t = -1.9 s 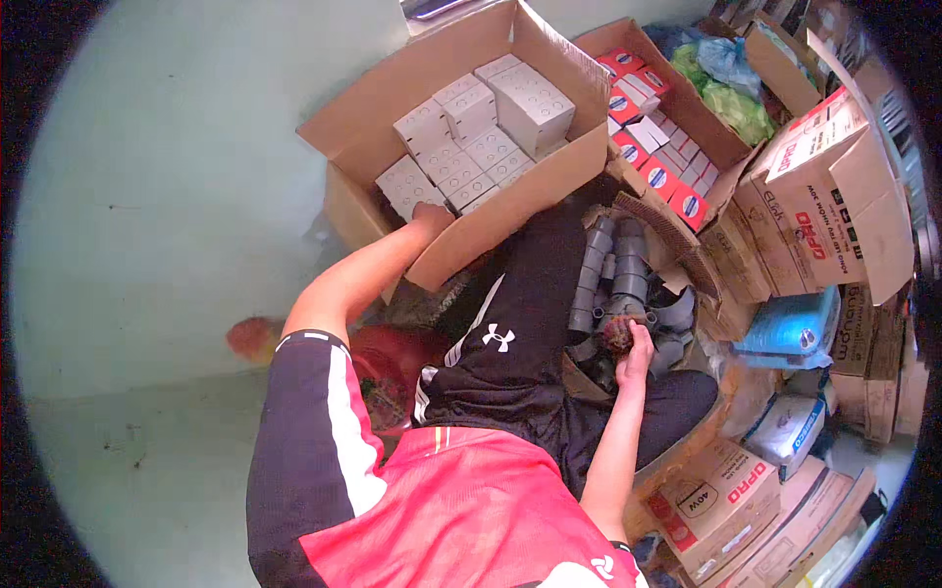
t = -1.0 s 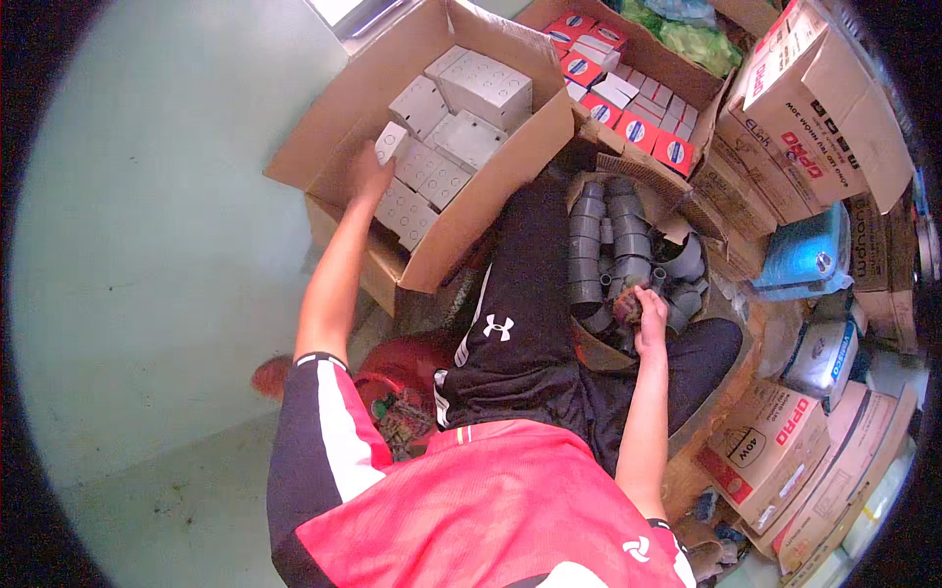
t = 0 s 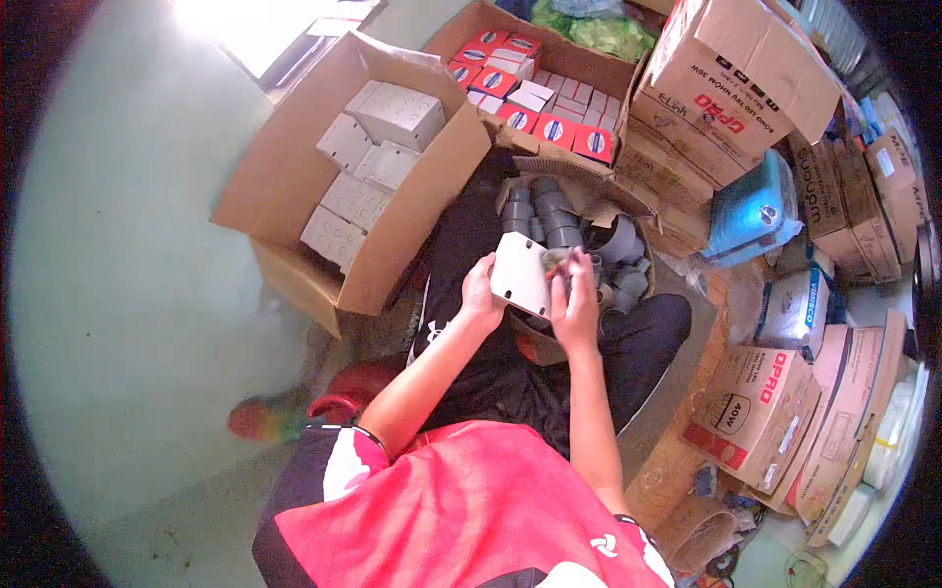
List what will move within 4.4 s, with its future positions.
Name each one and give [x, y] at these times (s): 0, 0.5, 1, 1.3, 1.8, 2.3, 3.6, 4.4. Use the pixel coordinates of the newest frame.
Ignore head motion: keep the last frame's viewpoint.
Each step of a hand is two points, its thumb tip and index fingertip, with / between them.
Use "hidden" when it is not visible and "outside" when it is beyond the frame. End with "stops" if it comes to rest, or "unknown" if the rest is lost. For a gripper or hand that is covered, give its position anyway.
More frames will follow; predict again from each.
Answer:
white plastic electrical box: [524, 273] [523, 275] [565, 289] [558, 283] [559, 313] hidden [565, 285] [566, 283]
dark red and grey rag: [558, 263] [548, 269] [534, 289] [547, 290] [608, 274] [544, 277] [546, 260] [536, 256]
left hand: [494, 255]/[512, 253] [495, 254]/[517, 251] [526, 268]/[548, 268] [522, 265]/[543, 267] [558, 286]/[557, 287] [556, 280]/[543, 274] [553, 265]/[557, 249] [548, 261]/[546, 251]
right hand: [556, 275]/[569, 253] [539, 298]/[532, 267] [536, 300]/[531, 277] [526, 309]/[528, 278] [622, 269]/[608, 263] [536, 317]/[572, 260] [562, 297]/[575, 284] [556, 293]/[575, 284]

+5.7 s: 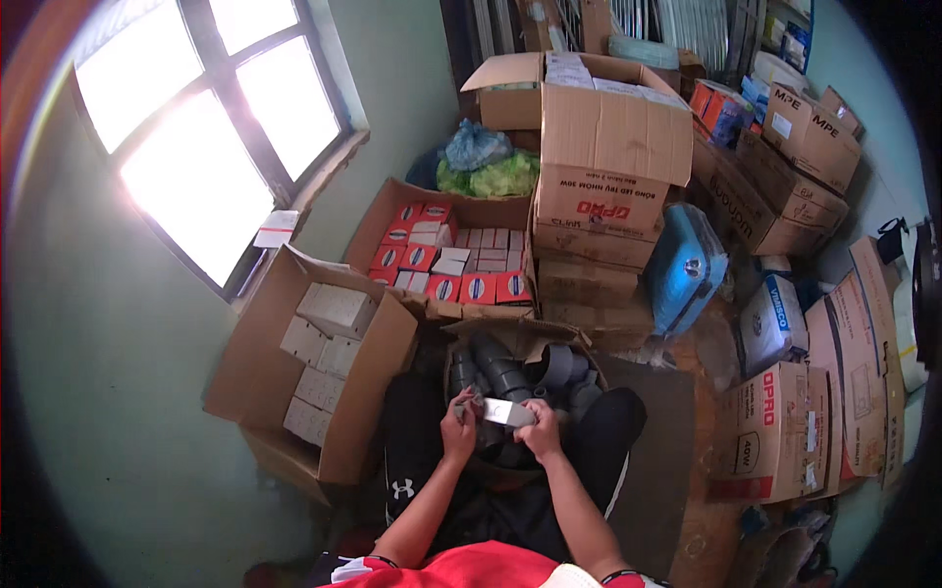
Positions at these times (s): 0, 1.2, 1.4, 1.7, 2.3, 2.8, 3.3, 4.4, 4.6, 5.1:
white plastic electrical box: [508, 413] [500, 466] [503, 457] [497, 440] [489, 431] [513, 437] [506, 424] [500, 419] [508, 429] [503, 432]
dark red and grey rag: [469, 403] [495, 427] [492, 428] hidden hidden hidden [533, 406] [481, 416] [493, 401] [497, 410]
left hand: [471, 404]/[473, 396] [509, 441]/[507, 427] [500, 429]/[508, 414] [496, 423]/[506, 420] [467, 399]/[496, 399] [509, 419]/[503, 418] [472, 400]/[505, 405] [477, 399]/[506, 391] [482, 401]/[510, 400] [475, 404]/[501, 411]
right hand: [515, 432]/[521, 418] [531, 466]/[514, 447] [522, 461]/[505, 433] [519, 449]/[508, 413] [516, 432]/[509, 414] [518, 435]/[528, 405] [530, 409]/[541, 389] [471, 432]/[475, 419] [482, 407]/[485, 384] [487, 423]/[483, 407]

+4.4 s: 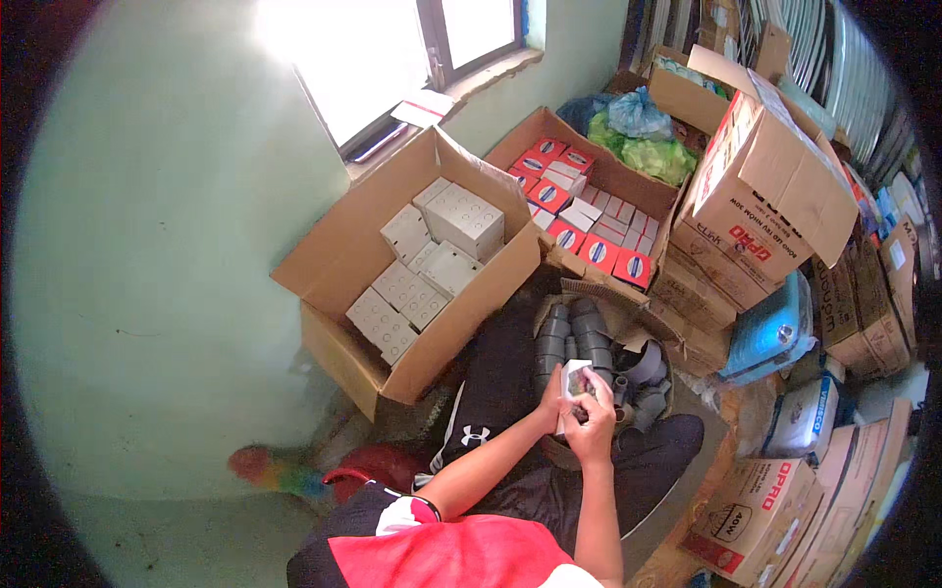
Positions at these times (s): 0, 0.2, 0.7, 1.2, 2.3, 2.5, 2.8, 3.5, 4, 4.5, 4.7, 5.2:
white plastic electrical box: [574, 391] [576, 403] [570, 404] [561, 396] [592, 432] [592, 431] [569, 398] [582, 415] [566, 398] [602, 400] stops
dark red and grey rag: [581, 388] [595, 377] [596, 387] [578, 401] [611, 397] [613, 396] [592, 391] [592, 384] [596, 379] [609, 388] [610, 407] [611, 402]
left hand: [562, 362]/[592, 366] [565, 366]/[590, 376] [556, 367]/[576, 383] [546, 370]/[569, 379] [598, 397]/[596, 413] [598, 395]/[601, 408] [568, 367]/[595, 370] [564, 358]/[574, 350] [621, 425]/[636, 392] [599, 418]/[603, 401] [598, 423]/[612, 405] [603, 420]/[606, 388]
right hand: [565, 400]/[573, 388] [584, 379]/[594, 356] [582, 397]/[583, 379] [575, 408]/[574, 397] [626, 398]/[608, 398] [632, 397]/[620, 394] [594, 406]/[586, 383] [644, 395]/[602, 377] [636, 405]/[606, 375] [644, 402]/[606, 378] stops

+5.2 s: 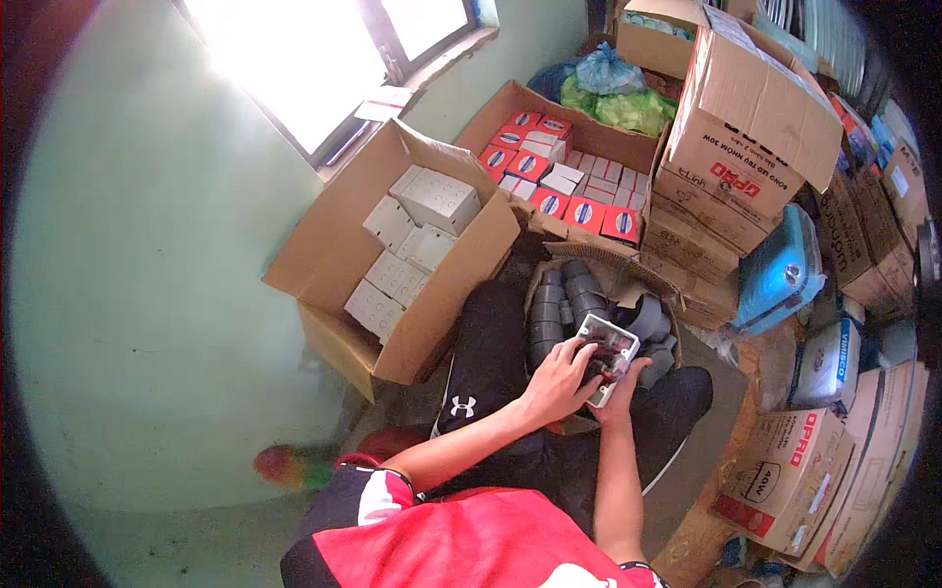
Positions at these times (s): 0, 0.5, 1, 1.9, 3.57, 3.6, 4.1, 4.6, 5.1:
white plastic electrical box: [603, 359] [602, 360] [598, 363] [603, 358] [449, 286] [421, 277] [398, 316] [417, 321] [419, 326]
dark red and grey rag: [602, 360] [603, 359] [598, 362] [549, 365] hidden hidden [389, 353] [399, 360] [367, 340]
left hand: [596, 380]/[595, 346] [595, 378]/[608, 360] [594, 363]/[601, 351] [538, 354]/[549, 342] [458, 331]/[444, 312] [430, 315]/[413, 303] [398, 328]/[390, 318] [418, 337]/[406, 325] [410, 344]/[405, 335]
right hand: [648, 357]/[606, 337] [650, 361]/[605, 330] [644, 357]/[600, 335] [645, 346]/[613, 330] [595, 388]/[618, 350] [593, 386]/[616, 348] [594, 380]/[607, 353] [587, 376]/[600, 354] [580, 384]/[587, 370]

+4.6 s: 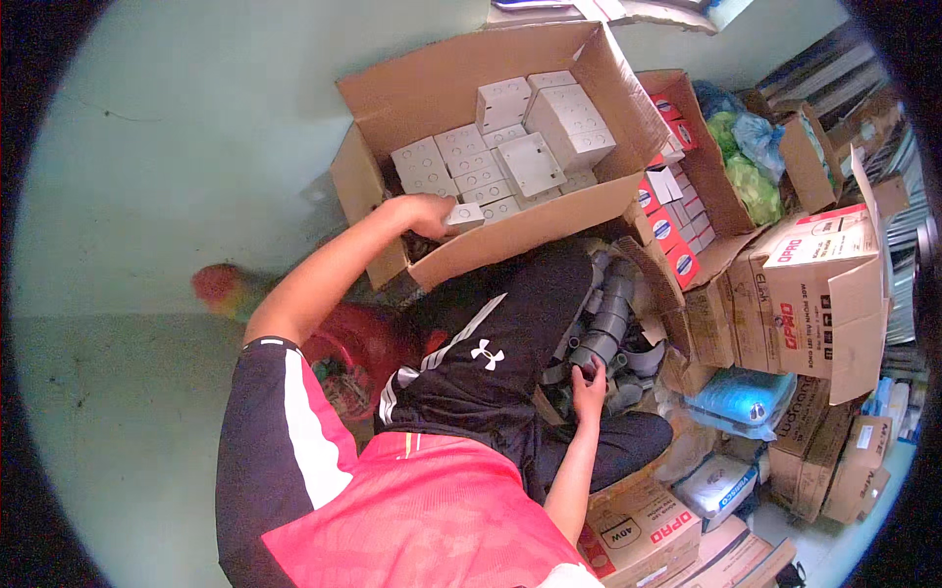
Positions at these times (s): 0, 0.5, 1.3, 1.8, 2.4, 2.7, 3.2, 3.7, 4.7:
dark red and grey rag: [418, 245] [395, 204] [403, 237] [406, 236] [404, 233] [407, 231] hidden hidden hidden
left hand: [455, 237]/[446, 213] [440, 236]/[437, 221] [443, 234]/[439, 216] [450, 232]/[446, 222] [438, 235]/[442, 228] [456, 235]/[447, 229] [426, 244]/[423, 237] [446, 246]/[444, 240] [426, 232]/[421, 220]
right hand: [573, 368]/[593, 355] [563, 369]/[573, 360] [559, 369]/[570, 360] [559, 370]/[569, 361] stops

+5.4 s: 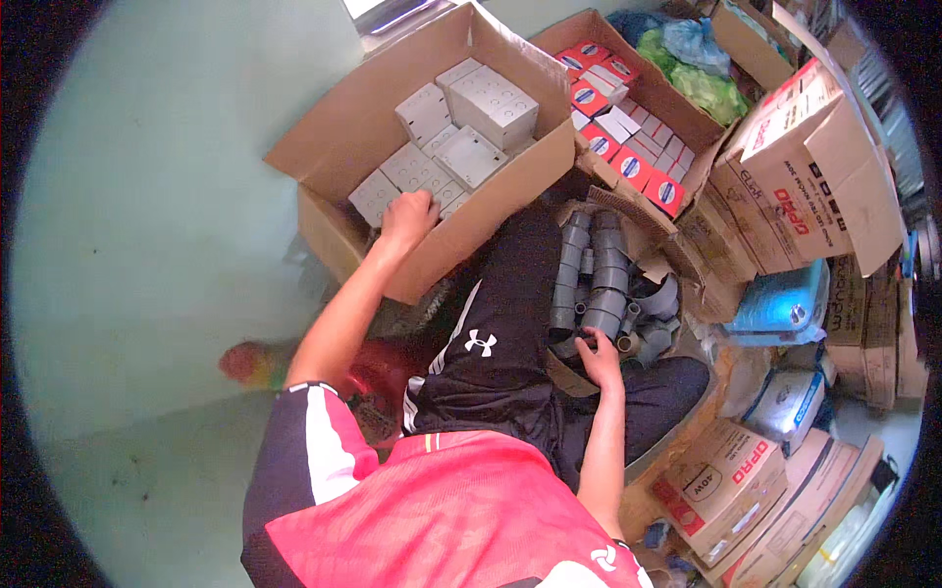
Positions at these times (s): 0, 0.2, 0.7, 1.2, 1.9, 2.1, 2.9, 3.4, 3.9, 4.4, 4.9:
dark red and grey rag: hidden [400, 242] [586, 338] [582, 338] [584, 336] [609, 326] [597, 312] [623, 313] [577, 322] [625, 319] [627, 323]
white plastic electrical box: [469, 156] [469, 156] [469, 156] [455, 149] [448, 152] [436, 149] [582, 339] [585, 354] [595, 335] [583, 343] [579, 345]
left hand: [435, 207]/[425, 209] [508, 213]/[501, 213] [569, 253]/[566, 249] [445, 178]/[450, 168] [432, 159]/[430, 155] [422, 152]/[424, 161] [569, 302]/[587, 313] [584, 309]/[596, 324] [576, 300]/[593, 315] [576, 299]/[591, 316] [589, 303]/[593, 318]
right hand: [577, 339]/[585, 329] [578, 322]/[582, 313] [619, 334]/[612, 317] [583, 315]/[581, 324] [606, 308]/[593, 308] [638, 319]/[620, 309] [584, 336]/[593, 314] [590, 340]/[606, 315] [577, 349]/[586, 322] [589, 345]/[598, 320] [626, 326]/[626, 317]

